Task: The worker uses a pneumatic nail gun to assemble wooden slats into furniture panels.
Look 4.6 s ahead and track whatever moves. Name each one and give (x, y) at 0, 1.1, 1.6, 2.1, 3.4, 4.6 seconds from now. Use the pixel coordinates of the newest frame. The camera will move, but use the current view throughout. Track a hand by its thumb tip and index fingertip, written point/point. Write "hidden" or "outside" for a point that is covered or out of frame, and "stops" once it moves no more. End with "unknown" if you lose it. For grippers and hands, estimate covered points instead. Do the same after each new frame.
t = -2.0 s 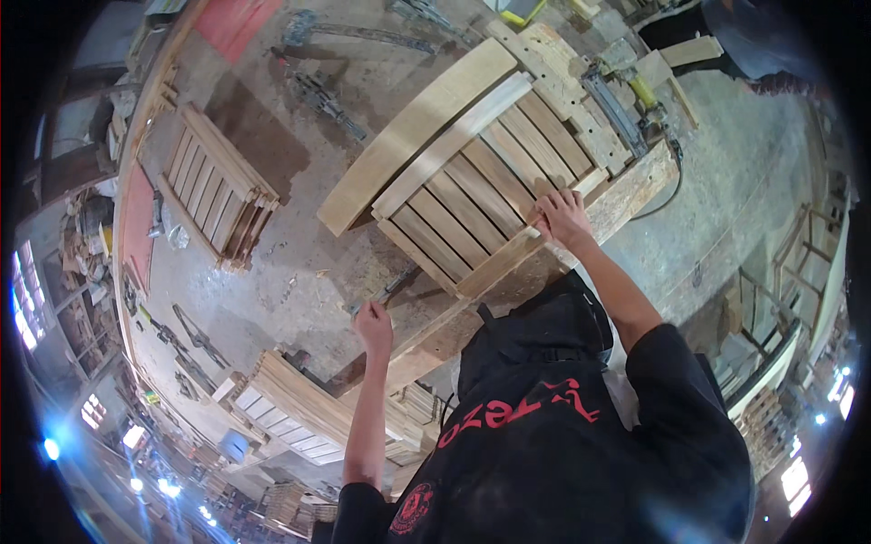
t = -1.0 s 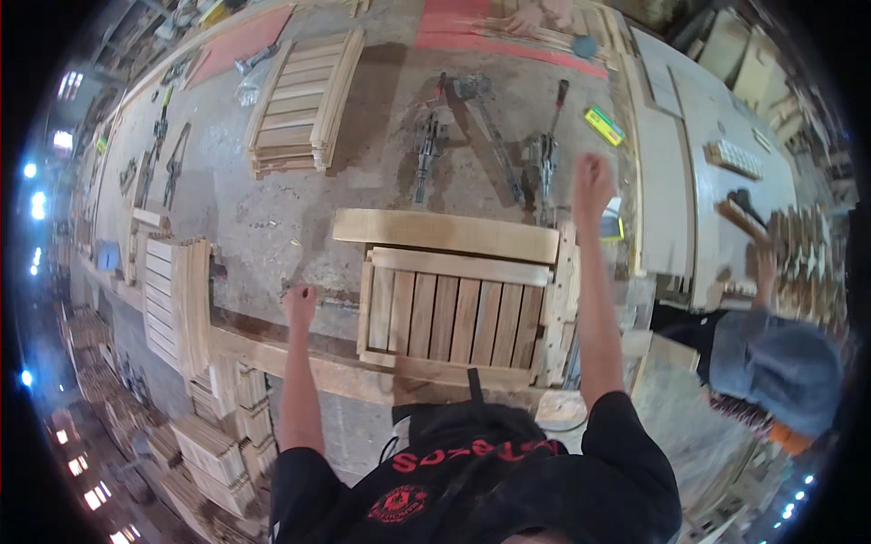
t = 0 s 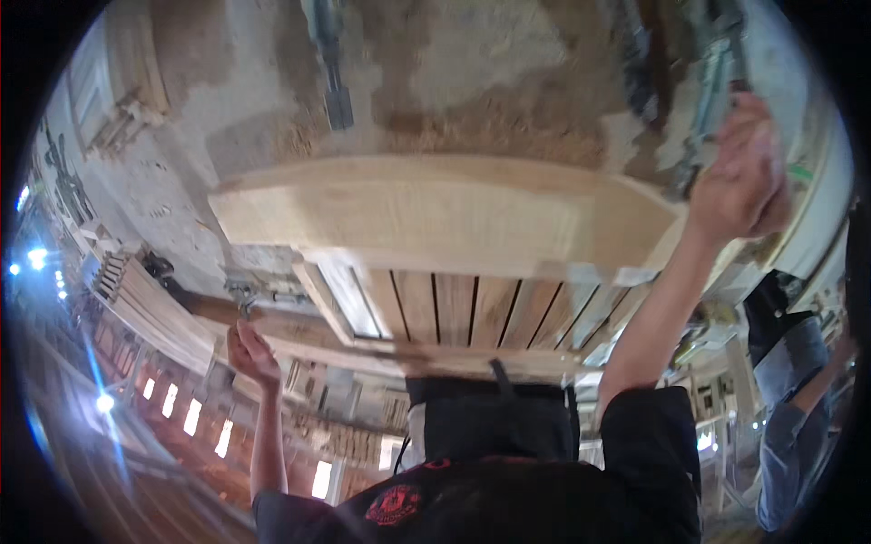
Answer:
red-handled metal toggle clamp: (259, 296) (236, 351) (238, 323) (241, 331) (255, 293) (258, 298)
dark-handled metal toggle clamp: (714, 82) (695, 37) stops
red-handled metal toggle clamp: (327, 41) hidden hidden (335, 20) (302, 16) (302, 16)
left hand: (237, 324)/(254, 339) (235, 343)/(243, 347) (256, 317)/(259, 322) (241, 327)/(251, 336) (241, 288)/(247, 285) (239, 281)/(249, 270)

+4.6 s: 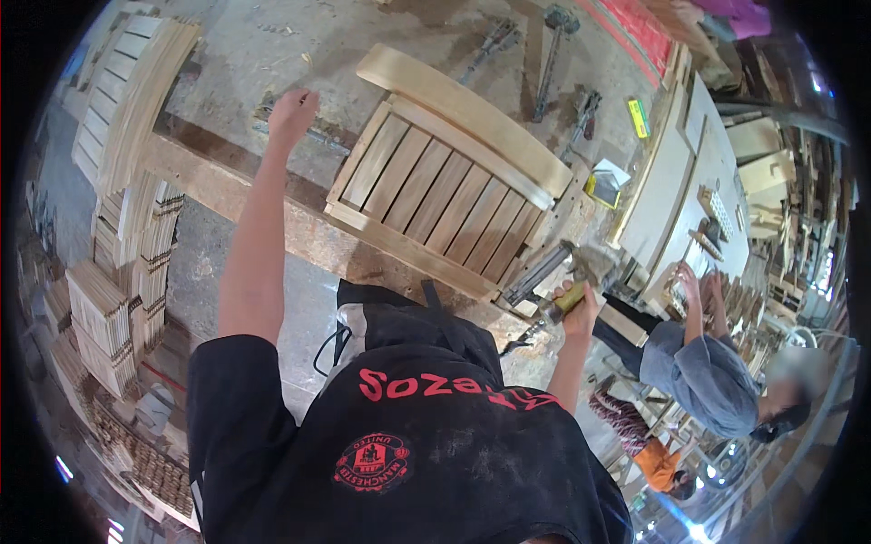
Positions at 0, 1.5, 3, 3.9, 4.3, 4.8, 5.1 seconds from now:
yellow and grey pneumatic nail gun: (565, 279) (552, 241) (501, 186) (460, 152) (434, 131) (435, 146) (393, 223)
left hand: (315, 95)/(312, 103) (317, 94)/(306, 102) (325, 87)/(322, 96) (333, 88)/(331, 97) (337, 88)/(337, 98) (343, 92)/(336, 100) (346, 93)/(338, 100)
right hand: (583, 282)/(578, 282) (550, 226)/(549, 233) (498, 172)/(500, 182) (456, 142)/(463, 152) (426, 124)/(434, 135) (425, 140)/(437, 155) (392, 249)/(408, 244)

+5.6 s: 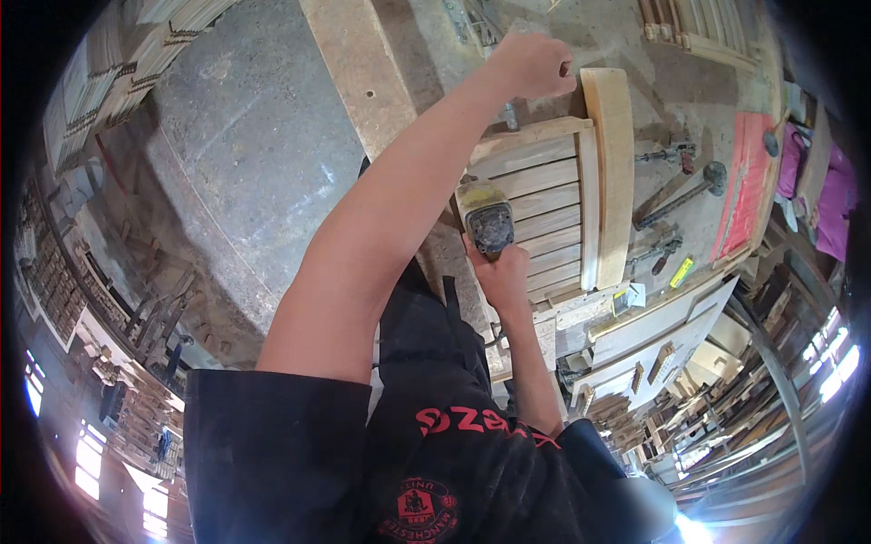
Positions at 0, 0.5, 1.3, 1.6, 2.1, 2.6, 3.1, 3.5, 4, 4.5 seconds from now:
yellow and grey pneumatic nail gun: (486, 220) (486, 258) (482, 310) (479, 302) (475, 268) (478, 269) (482, 262) (485, 265) (471, 309) (468, 297)
red-handled metal toggle clamp: (483, 34) (504, 89) (495, 60) (501, 66) (501, 77) (504, 91) (500, 80) (497, 72) (493, 61) (491, 43)
left hand: (571, 81)/(552, 74) (561, 72)/(544, 65) (546, 61)/(523, 59) (555, 63)/(532, 64) (554, 65)/(530, 63) (559, 65)/(532, 62) (560, 66)/(534, 59) (562, 66)/(541, 56) (556, 60)/(532, 56) (478, 222)/(483, 217)
right hand: (467, 241)/(484, 253) (475, 286)/(490, 268) (478, 337)/(498, 316) (474, 329)/(498, 305) (468, 298)/(494, 273) (469, 299)/(493, 275) (471, 293)/(492, 272) (474, 296)/(494, 274) (466, 336)/(486, 313) (465, 330)/(483, 304)

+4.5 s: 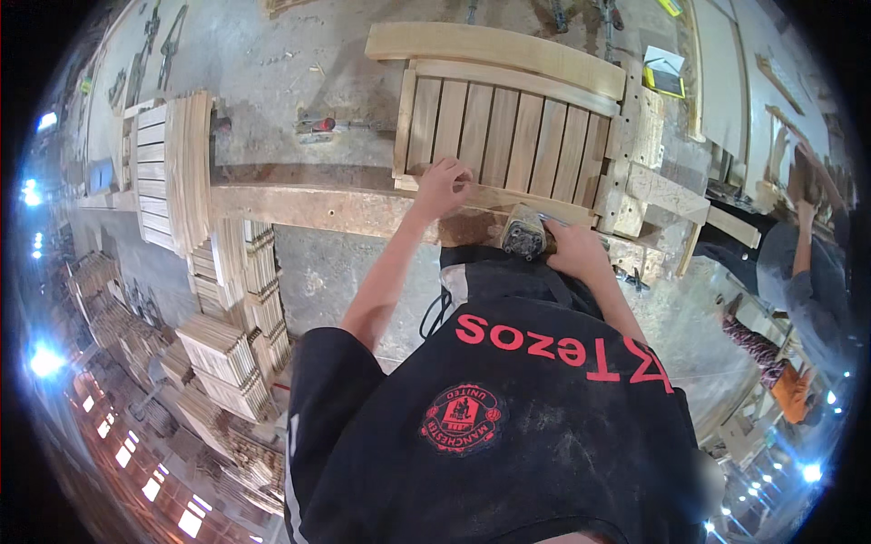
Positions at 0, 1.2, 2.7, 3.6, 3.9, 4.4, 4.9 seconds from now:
yellow and grey pneumatic nail gun: (527, 234) (517, 207) (550, 196) (607, 205) (611, 201) (670, 195) (659, 164)
left hand: (469, 185)/(467, 179) (468, 183)/(467, 180) (464, 180)/(461, 171) (452, 151)/(450, 141) (387, 182)/(382, 176) (338, 286)/(337, 286) (431, 184)/(430, 176)
right hand: (553, 258)/(547, 225) (555, 260)/(545, 223) (571, 256)/(573, 228) (610, 263)/(611, 235) (609, 261)/(610, 237) (667, 216)/(666, 216) (636, 207)/(641, 205)

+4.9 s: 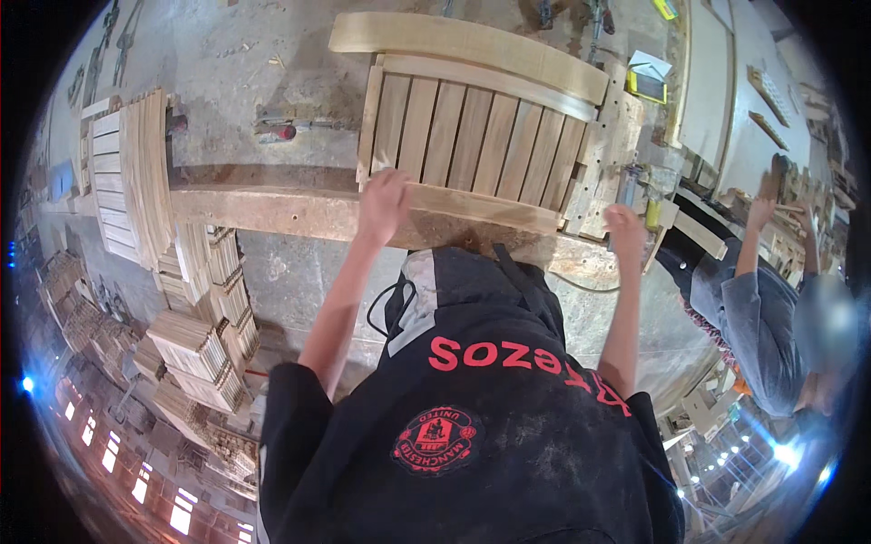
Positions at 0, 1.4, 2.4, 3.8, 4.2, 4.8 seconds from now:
slatted wooden panel: (476, 141) (476, 141) (476, 141) (494, 143) (481, 136) (511, 144)
dark-handled metal toggle clamp: (600, 19) outside (613, 11) stops
left hand: (403, 187)/(403, 178) (315, 189)/(337, 178) (357, 189)/(350, 184) (417, 154)/(408, 145) (417, 134)/(379, 119) (481, 146)/(464, 150)
right hand: (609, 214)/(613, 212) (617, 25)/(606, 21) unknown

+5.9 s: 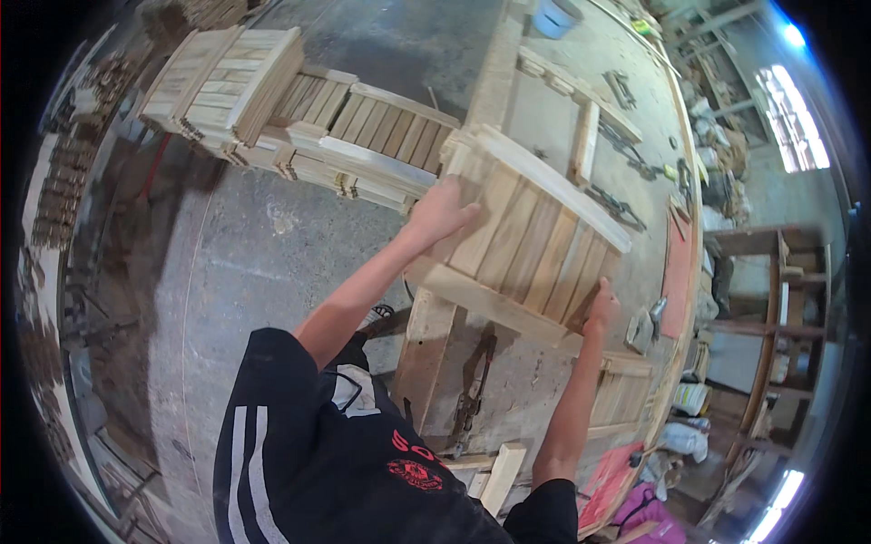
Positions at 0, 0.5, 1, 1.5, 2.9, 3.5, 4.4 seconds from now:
slatted wooden panel: (528, 238) (513, 222) (515, 220) (515, 221) (520, 234) (531, 242) (546, 245)
left hand: (475, 204)/(456, 184) (430, 267)/(422, 224) (420, 257)/(426, 231) (418, 255)/(425, 231) (403, 254)/(392, 251) (398, 248)/(396, 246) (548, 177)/(538, 166)
right hand: (604, 278)/(597, 286) (593, 291)/(600, 282) (582, 317)/(590, 299) (578, 320)/(588, 302) (567, 318)/(571, 316) (566, 314)/(567, 312) (553, 311)/(567, 302)

